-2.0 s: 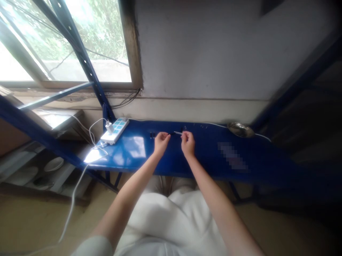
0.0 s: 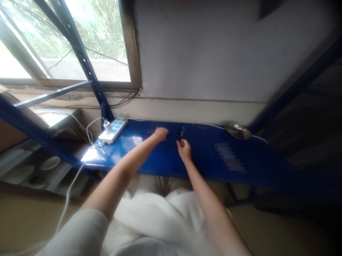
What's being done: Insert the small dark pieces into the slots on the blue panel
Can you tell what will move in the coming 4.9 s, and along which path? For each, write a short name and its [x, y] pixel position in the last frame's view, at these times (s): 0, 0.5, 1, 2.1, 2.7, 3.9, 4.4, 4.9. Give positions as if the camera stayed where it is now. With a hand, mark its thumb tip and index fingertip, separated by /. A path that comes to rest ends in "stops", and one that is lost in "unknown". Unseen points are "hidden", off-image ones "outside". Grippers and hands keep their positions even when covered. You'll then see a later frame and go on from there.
small dark piece with silver tip: [180, 141] [181, 141] [181, 141] [181, 141] [180, 141] [178, 141] [161, 136] [160, 136]
left hand: [166, 139]/[168, 137] [168, 139]/[166, 139] [165, 129]/[164, 130] [156, 134]/[159, 134] [154, 133]/[158, 133] [162, 129]/[164, 125] [154, 142]/[156, 142] [154, 142]/[156, 142]
right hand: [178, 141]/[179, 141] [178, 142]/[179, 142] [179, 143]/[179, 143] [179, 143]/[179, 143] [179, 143]/[179, 143] [177, 143]/[177, 143] [161, 138]/[162, 139] [161, 141]/[161, 138]

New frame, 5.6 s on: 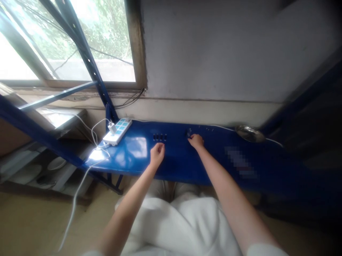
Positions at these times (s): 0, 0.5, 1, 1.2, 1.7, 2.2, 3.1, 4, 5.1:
small dark piece with silver tip: [189, 136] [188, 136] [190, 137] [196, 140] [195, 143] [195, 143] [192, 145] [189, 145] [171, 138]
left hand: [163, 146]/[164, 147] [164, 147]/[165, 147] [166, 148]/[167, 148] [175, 152]/[178, 148] [185, 142]/[186, 129] [185, 138]/[186, 135] [187, 138]/[189, 138] [185, 143]/[185, 141] [164, 144]/[165, 148]
right hand: [189, 139]/[190, 138] [188, 137]/[188, 136] [189, 139]/[189, 140] [193, 141]/[194, 142] [194, 146]/[194, 146] [193, 146]/[193, 146] [191, 147]/[191, 147] [189, 146]/[189, 147] [170, 142]/[170, 140]

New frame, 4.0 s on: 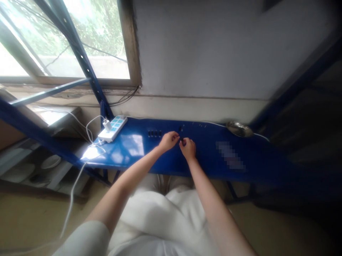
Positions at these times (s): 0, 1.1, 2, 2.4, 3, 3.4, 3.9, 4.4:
small dark piece with silver tip: [181, 139] [165, 134] stops
left hand: [179, 138]/[179, 137] [158, 140]/[160, 143] [160, 140]/[161, 144] [161, 141]/[162, 145] [173, 132]/[176, 126] [169, 124]/[169, 123] [171, 127]/[169, 126] [173, 131]/[171, 130]
right hand: [182, 142]/[182, 142] [165, 138]/[165, 136] [178, 132]/[182, 132] [172, 130]/[173, 130] [175, 133]/[177, 135] [175, 133]/[177, 135] [176, 134]/[175, 135] [176, 133]/[176, 129]

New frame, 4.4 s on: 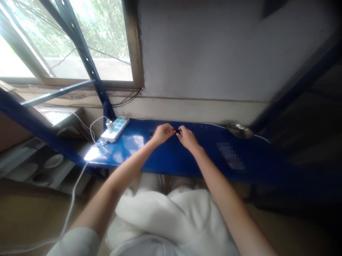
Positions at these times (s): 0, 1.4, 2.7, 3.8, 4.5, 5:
small dark piece with silver tip: [177, 131] [173, 135] stops
left hand: [175, 132]/[173, 131] [162, 137]/[162, 141] [160, 140]/[161, 144] stops
right hand: [178, 134]/[178, 130] [173, 137]/[174, 136] [187, 145]/[184, 142] [178, 139]/[179, 134] [171, 137]/[170, 134] [171, 136]/[171, 136]

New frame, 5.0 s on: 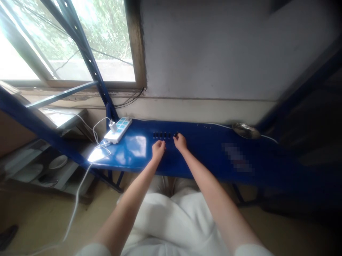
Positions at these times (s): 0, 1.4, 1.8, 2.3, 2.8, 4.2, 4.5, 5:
small dark piece with silver tip: [175, 136] hidden hidden hidden hidden [175, 132] [175, 131] [185, 129]
left hand: [164, 142]/[165, 146] [176, 131]/[174, 129] [177, 129]/[176, 128] [174, 130]/[175, 132] [174, 127]/[171, 138] [176, 132]/[174, 133] [175, 132]/[174, 134] [175, 135]/[176, 132]
right hand: [175, 137]/[174, 137] [183, 132]/[179, 129] [188, 125]/[185, 127] [186, 128]/[184, 129] [185, 129]/[183, 131] [179, 134]/[177, 133] [175, 136]/[176, 136] [180, 133]/[181, 134]

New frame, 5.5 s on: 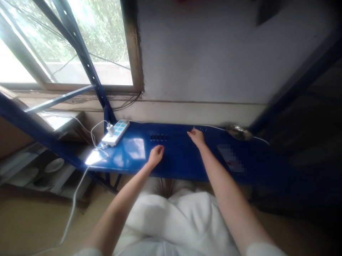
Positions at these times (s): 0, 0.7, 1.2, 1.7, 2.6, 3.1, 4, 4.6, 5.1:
small dark piece with silver tip: [166, 138] [166, 138] [166, 138] [166, 138] [167, 139] [171, 138] [177, 136] [175, 136] [174, 133]
left hand: [163, 149]/[165, 148] [164, 150]/[165, 151] [163, 150]/[164, 151] [163, 150]/[164, 151] [163, 150]/[164, 151] [169, 139]/[169, 132] [171, 133]/[169, 133] [168, 130]/[167, 133] [172, 134]/[170, 136]
right hand: [188, 132]/[189, 134] [184, 134]/[185, 135] [187, 136]/[186, 135] [188, 137]/[187, 136] [166, 140]/[167, 140] [172, 141]/[171, 141] [179, 129]/[178, 131] [176, 138]/[175, 137] [176, 137]/[176, 136]

